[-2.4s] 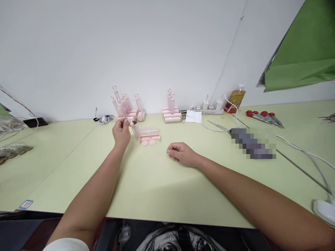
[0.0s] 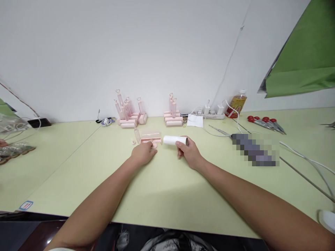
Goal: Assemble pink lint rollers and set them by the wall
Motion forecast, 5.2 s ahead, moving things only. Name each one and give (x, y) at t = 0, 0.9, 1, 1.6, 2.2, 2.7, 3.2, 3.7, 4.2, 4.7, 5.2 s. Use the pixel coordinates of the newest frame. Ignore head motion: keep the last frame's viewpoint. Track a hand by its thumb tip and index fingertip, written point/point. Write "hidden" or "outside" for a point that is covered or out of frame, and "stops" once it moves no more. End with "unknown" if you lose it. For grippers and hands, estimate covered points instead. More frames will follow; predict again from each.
white adhesive roll: (175, 141) (179, 154) (179, 154) (177, 160) (177, 159) (177, 159) (178, 160) (178, 158) (179, 160) (179, 158) (171, 152)
round pink end cap: (154, 145) hidden hidden (164, 149) (163, 144) (168, 147) (170, 148) (170, 148) (171, 148) (172, 145) (180, 144)
round pink end cap: (146, 146) (146, 146) (146, 146) (146, 146) (146, 146) (146, 146) (146, 146) (146, 146) (146, 146) (148, 151) (152, 153)
left hand: (155, 150)/(152, 151) (155, 156)/(151, 156) (157, 154)/(151, 156) (166, 150)/(169, 149) (163, 144)/(166, 143) (165, 149)/(170, 145) (167, 151)/(173, 146) (155, 148)/(158, 133) (145, 143)/(147, 139) (152, 156)/(150, 156) (154, 156)/(150, 156)
right hand: (176, 142)/(178, 140) (176, 142)/(172, 146) (175, 144)/(171, 147) (168, 152)/(167, 156) (169, 152)/(168, 155) (169, 152)/(168, 155) (170, 152)/(167, 155) (171, 148)/(168, 152) (172, 145)/(168, 148) (173, 142)/(170, 147) (176, 142)/(174, 142)

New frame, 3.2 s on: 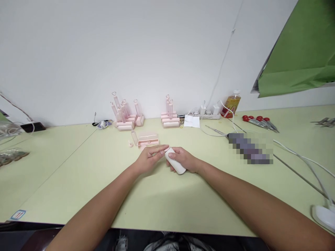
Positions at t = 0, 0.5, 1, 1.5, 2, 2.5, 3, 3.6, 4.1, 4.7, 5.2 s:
white adhesive roll: (175, 161) (176, 160) (177, 161) (177, 159) (169, 153) (169, 150) (167, 153) (168, 154) (173, 146) (172, 153) (173, 154)
pink roller frame: (149, 142) (149, 142) (149, 142) (149, 142) (149, 142) (149, 142) (149, 142) (149, 142) (149, 142) (149, 142) (153, 148)
round pink end cap: (167, 150) (168, 149) (169, 149) (170, 146) (178, 146) hidden hidden hidden hidden hidden hidden
round pink end cap: (143, 149) (143, 149) (143, 149) (145, 153) (150, 155) (156, 148) (155, 149) (155, 152) (161, 141) hidden hidden
left hand: (164, 153)/(171, 147) (152, 150)/(155, 134) (142, 145)/(145, 141) (150, 158)/(148, 158) (152, 158)/(148, 158) (154, 144)/(153, 147) (162, 148)/(159, 146) (164, 154)/(163, 148) (164, 153)/(154, 134) (160, 149)/(160, 143) (149, 156)/(147, 154)
right hand: (167, 154)/(165, 156) (169, 150)/(166, 154) (170, 147)/(166, 149) (171, 144)/(168, 148) (174, 144)/(172, 143) (173, 148)/(174, 146) (171, 150)/(170, 149) (172, 151)/(169, 150) (177, 144)/(174, 142) (172, 155)/(165, 142) (171, 153)/(166, 142)

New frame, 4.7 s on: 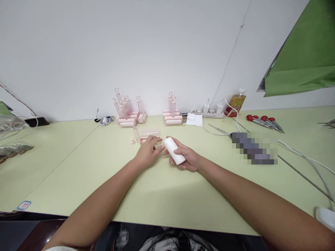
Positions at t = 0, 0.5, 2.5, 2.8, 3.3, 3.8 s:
white adhesive roll: (174, 151) (174, 151) (178, 147) (179, 145) (176, 145) (171, 150)
pink roller frame: (149, 139) (154, 145) (170, 145) (170, 141) (170, 145) (165, 151)
left hand: (162, 146)/(162, 140) (150, 152)/(149, 150) (180, 161)/(174, 147) (179, 159)/(175, 154) (176, 159)/(167, 159) (169, 153)/(166, 152)
right hand: (174, 152)/(167, 139) (173, 150)/(168, 140) (176, 140)/(175, 135) (177, 140)/(179, 135) (179, 139)/(179, 131) (168, 157)/(168, 149)

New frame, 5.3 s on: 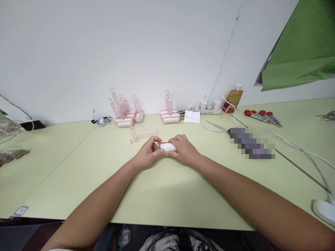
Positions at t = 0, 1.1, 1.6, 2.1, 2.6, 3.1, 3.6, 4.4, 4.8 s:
white adhesive roll: (169, 147) (167, 144) (168, 144) (174, 141) (174, 141) (171, 141) stops
clear pink handle tube: (134, 135) (134, 135) (134, 135) (133, 133) (133, 133) (140, 132) (165, 150) (166, 147) (164, 152)
pink heart-loop handle cap: (130, 141) (130, 141) hidden hidden hidden hidden hidden (152, 147) (154, 152)
left hand: (164, 149)/(161, 143) (162, 146)/(160, 139) (136, 130)/(125, 123) (137, 134)/(135, 135) (138, 135)/(135, 136) (145, 134)/(141, 140) (168, 155)/(167, 155) (152, 134)/(154, 142) (158, 143)/(159, 148)
right hand: (165, 153)/(168, 145) (169, 148)/(168, 142) (167, 150)/(167, 143) (190, 128)/(197, 123) (194, 127)/(197, 118) (174, 146)/(171, 138) (168, 148)/(167, 147) (169, 151)/(168, 146) (166, 158)/(164, 157)

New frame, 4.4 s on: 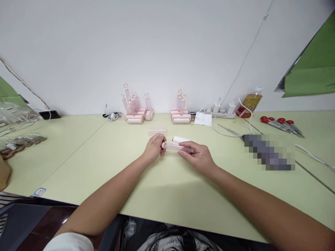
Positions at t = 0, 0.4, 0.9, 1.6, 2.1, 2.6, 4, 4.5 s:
white adhesive roll: (182, 139) (182, 139) (182, 139) (182, 139) (184, 141) (185, 137) (183, 129) (188, 128)
pink roller frame: (180, 143) (180, 143) (180, 143) (180, 143) (181, 146) (181, 142) (181, 136) (190, 134)
clear pink handle tube: (178, 147) (176, 152) (176, 152) (176, 149) (171, 151) (170, 144) (176, 144) (189, 150)
pink heart-loop handle cap: (163, 145) (166, 150) (167, 149) hidden hidden hidden hidden (191, 165)
left hand: (164, 133)/(165, 141) (170, 142)/(170, 147) (168, 140)/(169, 144) (177, 149)/(177, 148) (168, 155)/(167, 152) (171, 147)/(169, 149) (176, 140)/(176, 144) (168, 131)/(166, 128)
right hand: (180, 151)/(179, 146) (177, 157)/(174, 156) (176, 158)/(175, 156) (175, 154)/(180, 161) (186, 143)/(186, 137) (184, 142)/(184, 145) (191, 136)/(178, 140) (182, 141)/(181, 142)

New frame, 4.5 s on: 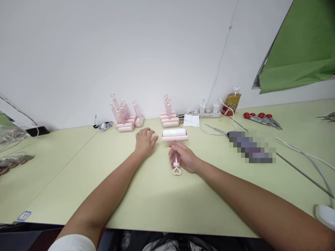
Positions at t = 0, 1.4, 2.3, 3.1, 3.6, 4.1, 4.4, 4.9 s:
pink roller frame: (175, 138) (169, 140) (171, 124) stops
clear pink handle tube: (176, 154) (176, 138) (170, 114) stops
pink heart-loop handle cap: (177, 169) (181, 137) (169, 104) stops
clear pink roller cover: (148, 135) (165, 142) (172, 130) stops
pink lint roller with heart handle: (139, 119) (139, 119) (140, 118) (155, 146) (163, 147) (139, 139) (147, 141) (175, 151)
clear pink roller cover: (140, 123) (140, 123) hidden (158, 152) (170, 151) (173, 142) (169, 143) (165, 142)
white adhesive roll: hidden hidden hidden (158, 151) (170, 150) (146, 139) (153, 143) (181, 149)
left hand: (157, 136)/(155, 134) (167, 145)/(167, 134) (147, 124)/(141, 117) (156, 147)/(152, 148) (162, 140)/(163, 145) (136, 135)/(142, 137) (142, 136)/(149, 140) (167, 155)/(170, 149)
right hand: (171, 145)/(170, 147) (179, 136)/(170, 145) (170, 145)/(166, 148) (167, 149)/(167, 146) (169, 149)/(166, 146) (179, 147)/(177, 137) (177, 145)/(175, 133) (176, 140)/(175, 140)

